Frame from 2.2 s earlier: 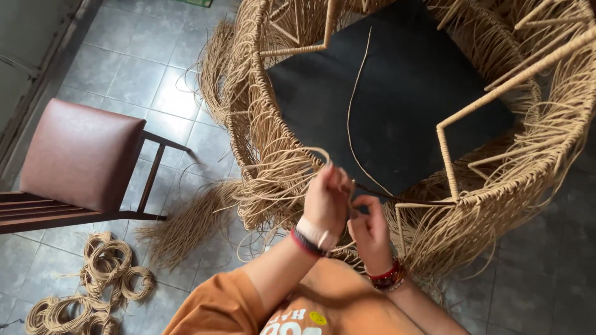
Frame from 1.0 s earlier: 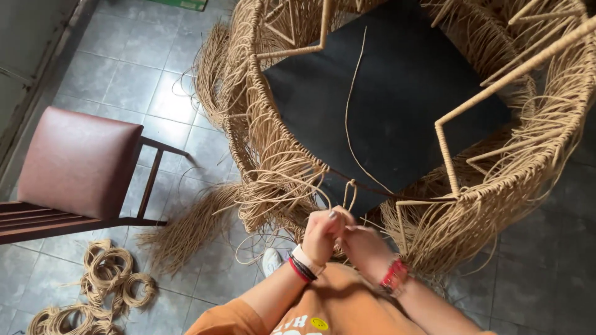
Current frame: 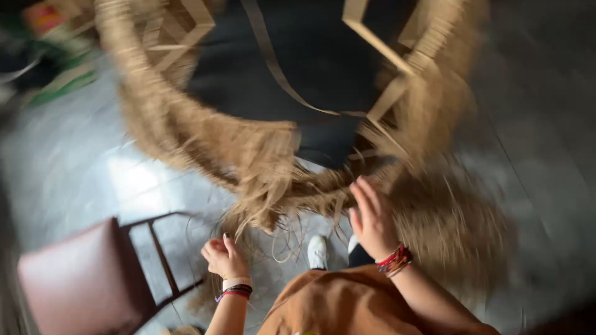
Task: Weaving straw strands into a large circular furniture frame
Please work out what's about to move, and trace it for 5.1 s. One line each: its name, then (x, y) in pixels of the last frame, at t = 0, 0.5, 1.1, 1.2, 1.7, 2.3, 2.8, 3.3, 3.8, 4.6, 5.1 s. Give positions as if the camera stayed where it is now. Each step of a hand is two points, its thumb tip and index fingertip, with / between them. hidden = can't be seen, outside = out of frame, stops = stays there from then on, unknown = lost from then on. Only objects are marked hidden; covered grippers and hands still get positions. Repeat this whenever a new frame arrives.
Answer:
tan straw strand: hidden hidden hidden hidden (455, 292) outside outside outside outside outside (557, 321)
left hand: (228, 238)/(226, 244) (441, 306)/(447, 303) (423, 261)/(427, 254) (416, 255)/(418, 250) (457, 273)/(471, 288) outside outside outside outside outside (556, 287)/(567, 297)
right hand: (353, 208)/(353, 186) (447, 309)/(461, 291) (429, 247)/(429, 244) (423, 238)/(425, 236) (455, 301)/(455, 315) outside outside outside outside outside/(574, 322) outside/(508, 318)

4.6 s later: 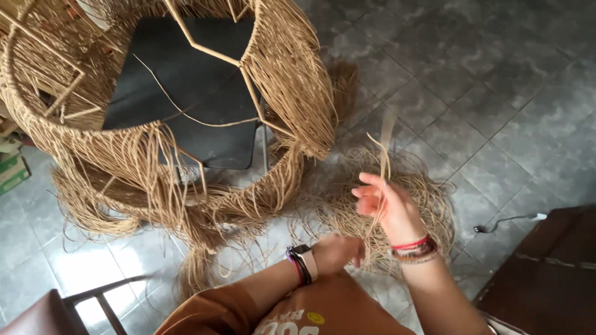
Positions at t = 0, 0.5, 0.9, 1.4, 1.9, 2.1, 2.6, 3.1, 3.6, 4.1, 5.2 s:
tan straw strand: (374, 223) (348, 182) (347, 170) (368, 170) (326, 180) (285, 179) (224, 198) (202, 200) (188, 200) (211, 185) (196, 106)
left hand: (356, 248)/(363, 255) (320, 150)/(334, 157) (329, 139)/(342, 149) (370, 168)/(362, 146) (321, 202)/(285, 164) (254, 229)/(255, 219) (189, 246)/(196, 231) (174, 242)/(175, 231) (153, 241)/(157, 226) (189, 199)/(195, 195) (211, 123)/(192, 105)
right hand: (384, 185)/(363, 180) (352, 207)/(338, 204) (365, 189)/(353, 191) (369, 163)/(367, 167) (349, 164)/(347, 166) (327, 161)/(323, 166) (264, 181)/(261, 184) (236, 185)/(236, 187) (223, 185)/(224, 186) (234, 174)/(235, 174) (201, 99)/(196, 95)

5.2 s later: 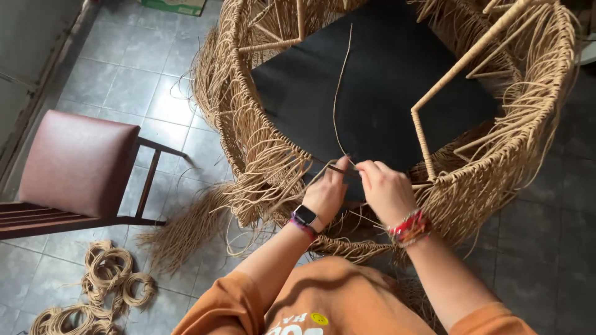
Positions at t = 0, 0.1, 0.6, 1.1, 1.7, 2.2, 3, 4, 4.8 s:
tan straw strand: (350, 167) (353, 174) (364, 187) (364, 189) (354, 201) (351, 198) (349, 193) (340, 192) (338, 189)
left hand: (345, 186)/(349, 161) (346, 181)/(345, 174) (360, 200)/(360, 205) (358, 215)/(361, 204) (343, 216)/(348, 232) (364, 238)/(369, 239) (348, 245)/(357, 246) (349, 225)/(358, 229) (344, 224)/(342, 228)
right hand: (361, 174)/(361, 166) (363, 189)/(366, 162) (364, 215)/(363, 211) (367, 209)/(360, 212) (361, 204)/(359, 205) (356, 200)/(355, 202) (354, 201)/(347, 200) (350, 200)/(339, 197) (346, 200)/(337, 194)

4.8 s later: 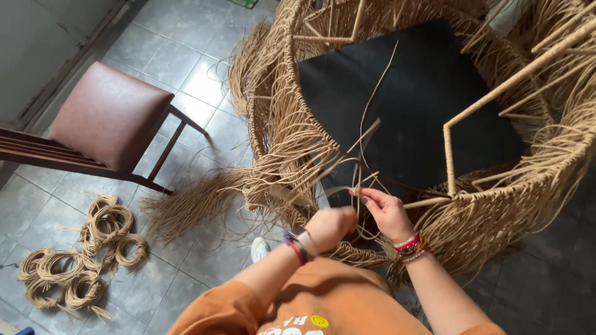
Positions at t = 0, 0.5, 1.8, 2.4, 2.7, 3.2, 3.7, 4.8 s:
tan straw strand: (356, 183) (357, 184) (347, 180) (371, 177) (371, 172) (358, 185) (322, 178) (242, 196)
left hand: (354, 219)/(351, 223) (343, 236)/(341, 238) (321, 237)/(319, 220) (340, 107)/(348, 135) (343, 94)/(349, 118) (340, 192)/(333, 212) (272, 190)/(282, 200) (147, 237)/(154, 231)
right hand: (362, 194)/(354, 187) (363, 194)/(354, 188) (351, 191)/(342, 189) (377, 204)/(371, 196) (375, 207)/(365, 207) (342, 225)/(340, 233) (353, 161)/(352, 156) (207, 207)/(198, 215)

